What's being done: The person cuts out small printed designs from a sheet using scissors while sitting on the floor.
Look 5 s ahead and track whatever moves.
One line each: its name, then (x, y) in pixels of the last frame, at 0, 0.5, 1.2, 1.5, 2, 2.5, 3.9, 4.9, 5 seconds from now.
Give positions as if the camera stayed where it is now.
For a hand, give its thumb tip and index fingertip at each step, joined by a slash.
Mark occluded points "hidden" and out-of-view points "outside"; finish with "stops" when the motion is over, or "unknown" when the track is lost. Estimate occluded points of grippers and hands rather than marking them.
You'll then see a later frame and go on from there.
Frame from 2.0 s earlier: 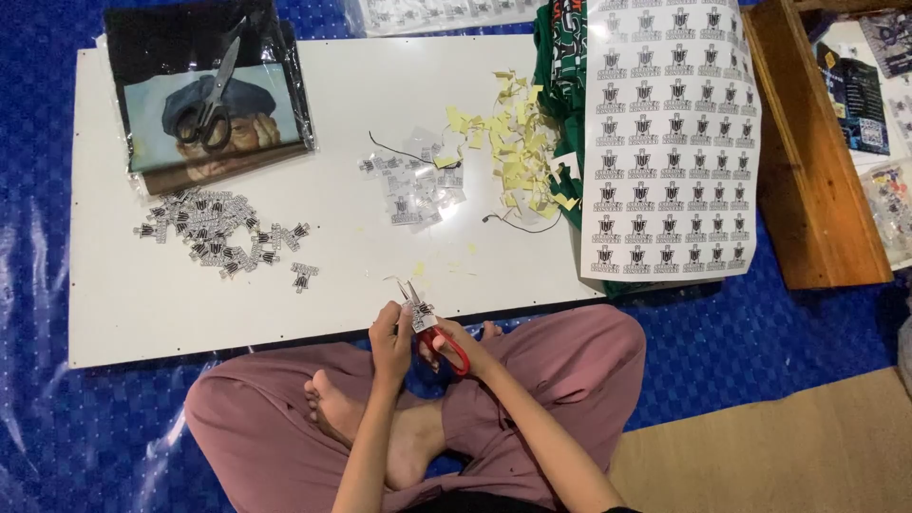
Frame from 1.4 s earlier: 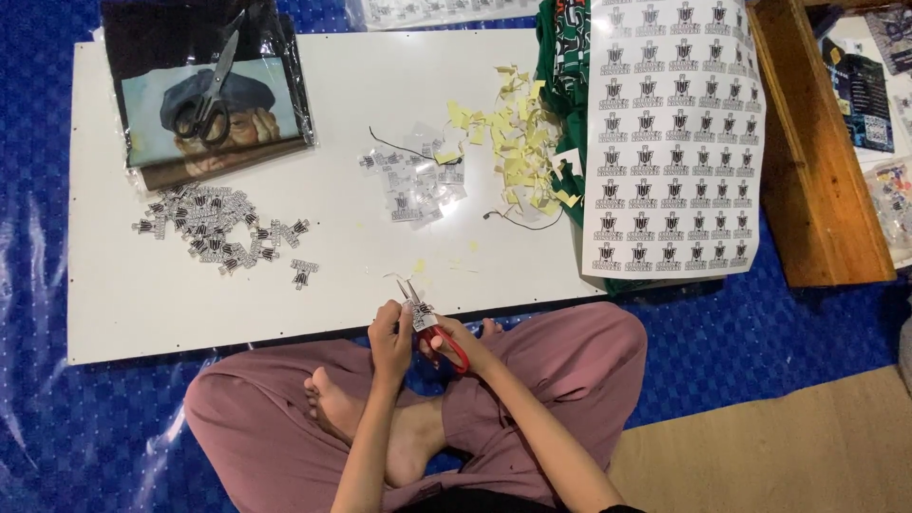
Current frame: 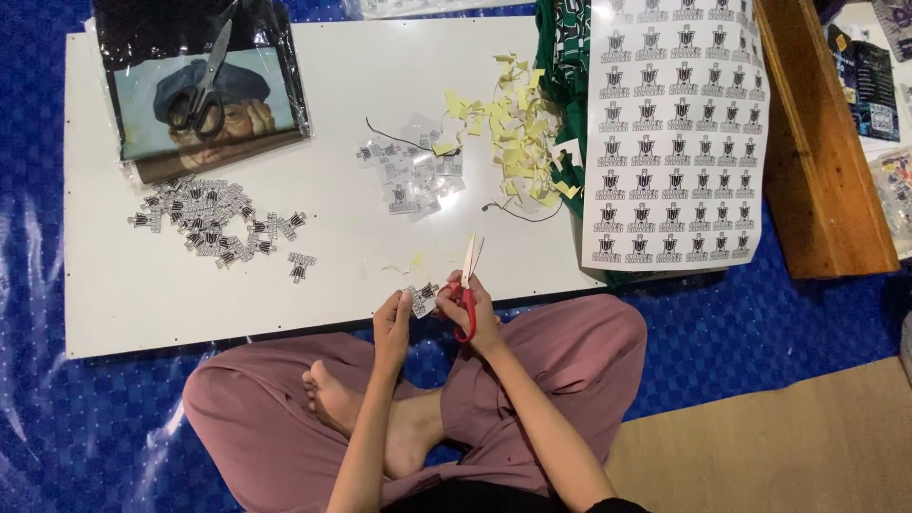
red-handled scissors: (465, 288) (447, 303) (431, 315) stops
small printed logo sticker: (423, 299) (399, 275) (408, 280) (406, 281) (406, 284) stops
left hand: (406, 292)/(408, 321) (398, 287)/(399, 293) (410, 291)/(407, 297) (407, 290)/(406, 297) (412, 291)/(407, 305) stops
right hand: (435, 302)/(448, 281) (427, 308)/(425, 290) (419, 329)/(414, 319) (425, 330)/(414, 318) (437, 329)/(415, 323) (434, 334)/(413, 325) (433, 330)/(409, 321) stops

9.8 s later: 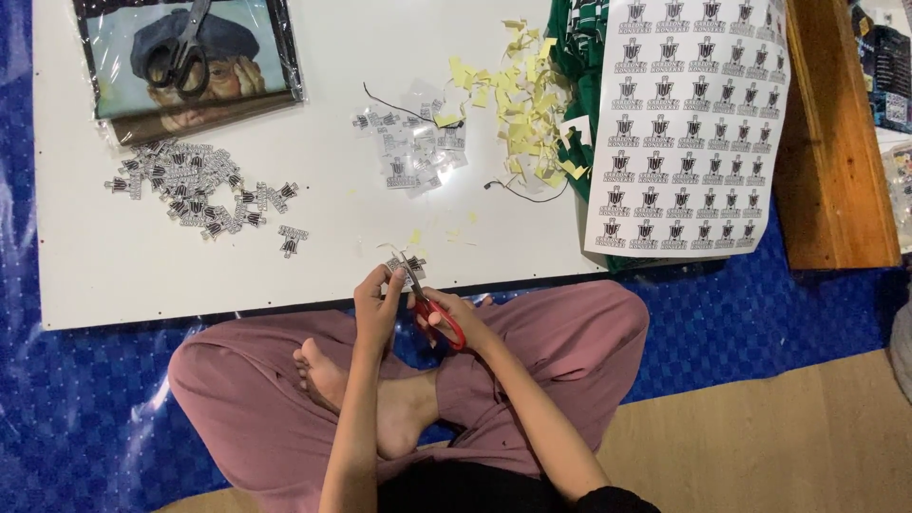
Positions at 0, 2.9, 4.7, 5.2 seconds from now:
red-handled scissors: (425, 301) (438, 276) stops
small printed logo sticker: (405, 269) (429, 240) stops
left hand: (402, 269)/(399, 292) outside outside/(542, 512) (401, 242)/(389, 250)
right hand: (432, 320)/(411, 307) (445, 292)/(424, 272) (441, 287)/(427, 266) (435, 292)/(421, 273)

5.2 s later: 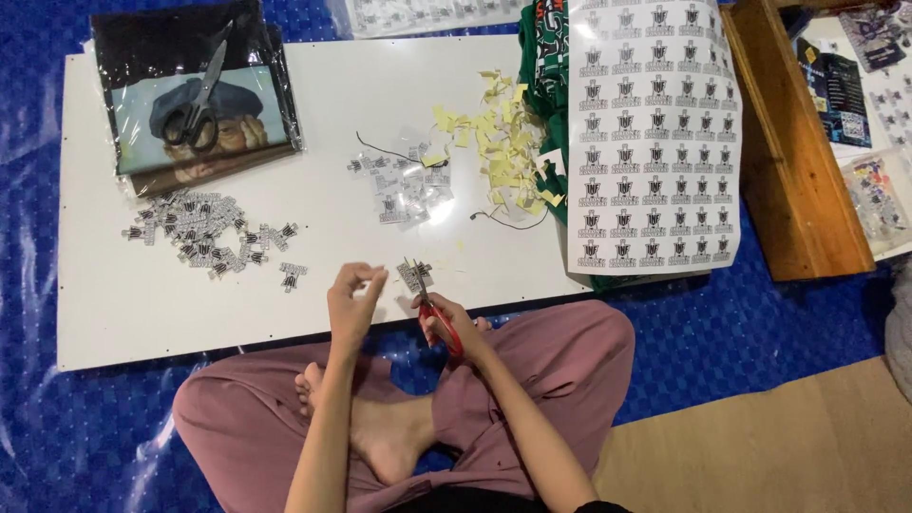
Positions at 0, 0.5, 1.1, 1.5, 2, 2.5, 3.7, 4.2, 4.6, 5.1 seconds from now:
red-handled scissors: (429, 306) (422, 312) (426, 313) (435, 304) (445, 292) (463, 288) (433, 315) stops
small printed logo sticker: (415, 275) (405, 290) (403, 294) (380, 273) (423, 306) (442, 292) (418, 279) stops
left hand: (390, 273)/(379, 282) (406, 289)/(408, 302) (409, 294)/(402, 308) (383, 279)/(382, 291) (423, 296)/(421, 286) (426, 303)/(425, 307) (414, 292)/(414, 299) stops
right hand: (423, 320)/(412, 306) (430, 324)/(404, 317) (431, 328)/(411, 322) (433, 319)/(417, 303) (422, 315)/(432, 290) (431, 301)/(446, 284) (421, 324)/(419, 320) (426, 327)/(415, 324) (430, 326)/(412, 318) (428, 325)/(417, 311)

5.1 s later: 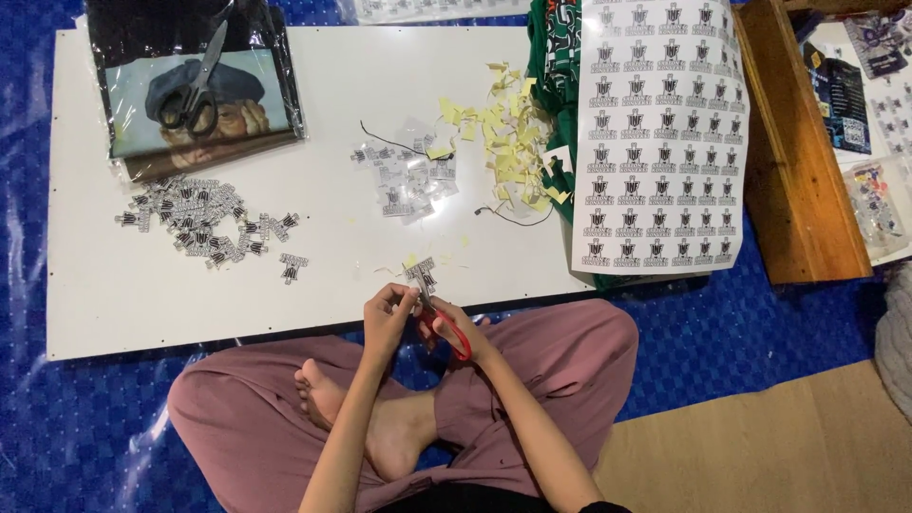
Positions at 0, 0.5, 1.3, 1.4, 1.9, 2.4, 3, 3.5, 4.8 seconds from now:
right hand: (427, 322)/(415, 307) (444, 326)/(412, 311) (448, 332)/(415, 311) (447, 331)/(415, 310) (447, 333)/(416, 314) stops

